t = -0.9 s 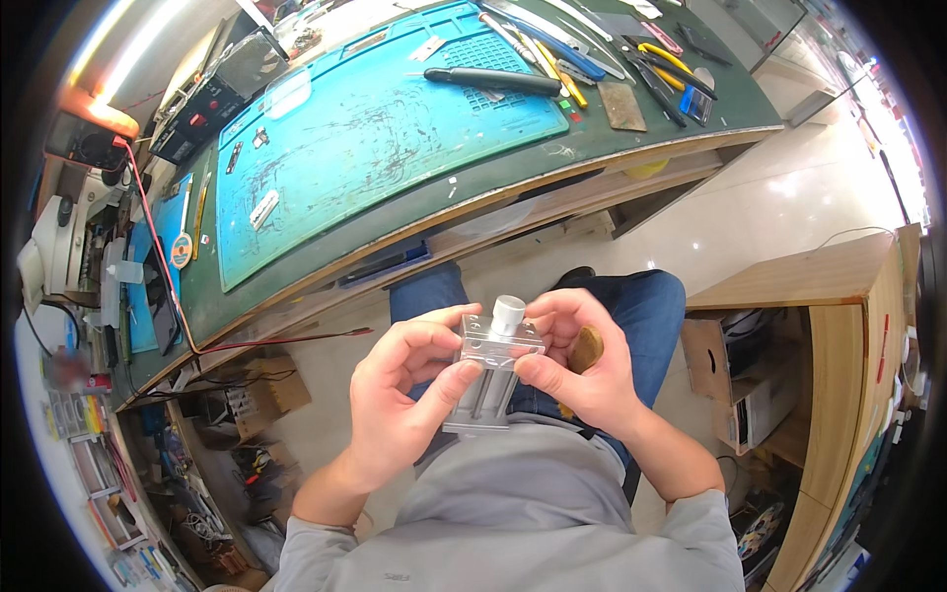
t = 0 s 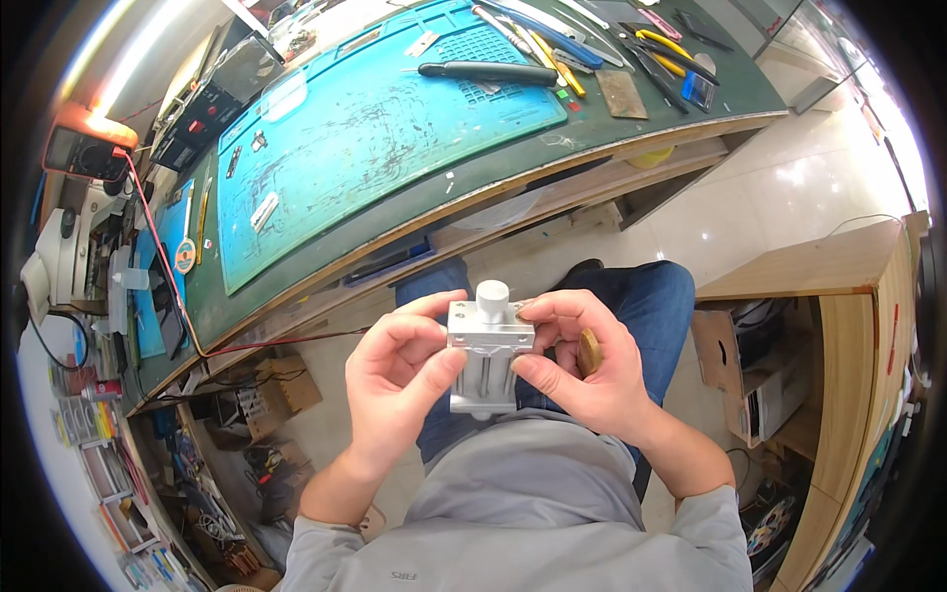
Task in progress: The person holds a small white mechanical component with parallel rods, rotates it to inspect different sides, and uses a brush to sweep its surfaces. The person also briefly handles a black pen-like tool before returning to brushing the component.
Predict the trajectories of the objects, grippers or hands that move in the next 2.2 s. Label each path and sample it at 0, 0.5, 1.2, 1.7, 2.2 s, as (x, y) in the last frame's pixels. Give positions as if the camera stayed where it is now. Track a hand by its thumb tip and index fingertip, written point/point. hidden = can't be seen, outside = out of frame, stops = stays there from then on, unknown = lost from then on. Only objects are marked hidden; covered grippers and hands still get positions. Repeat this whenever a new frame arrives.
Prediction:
small white metal vise with parallel rods: (487, 355) (492, 357) (442, 294) (352, 142) (348, 130)
wooden-handled brush with yellow bristles: (587, 355) (589, 364) (548, 335) (627, 179) hidden
left hand: (459, 359)/(444, 338) (472, 386)/(448, 372) (462, 365)/(402, 268) (344, 192)/(332, 129) (226, 218)/(245, 226)
right hand: (519, 369)/(521, 313) (519, 379)/(512, 311) (485, 289)/(489, 245) (709, 75)/(646, 112) (644, 43)/outside

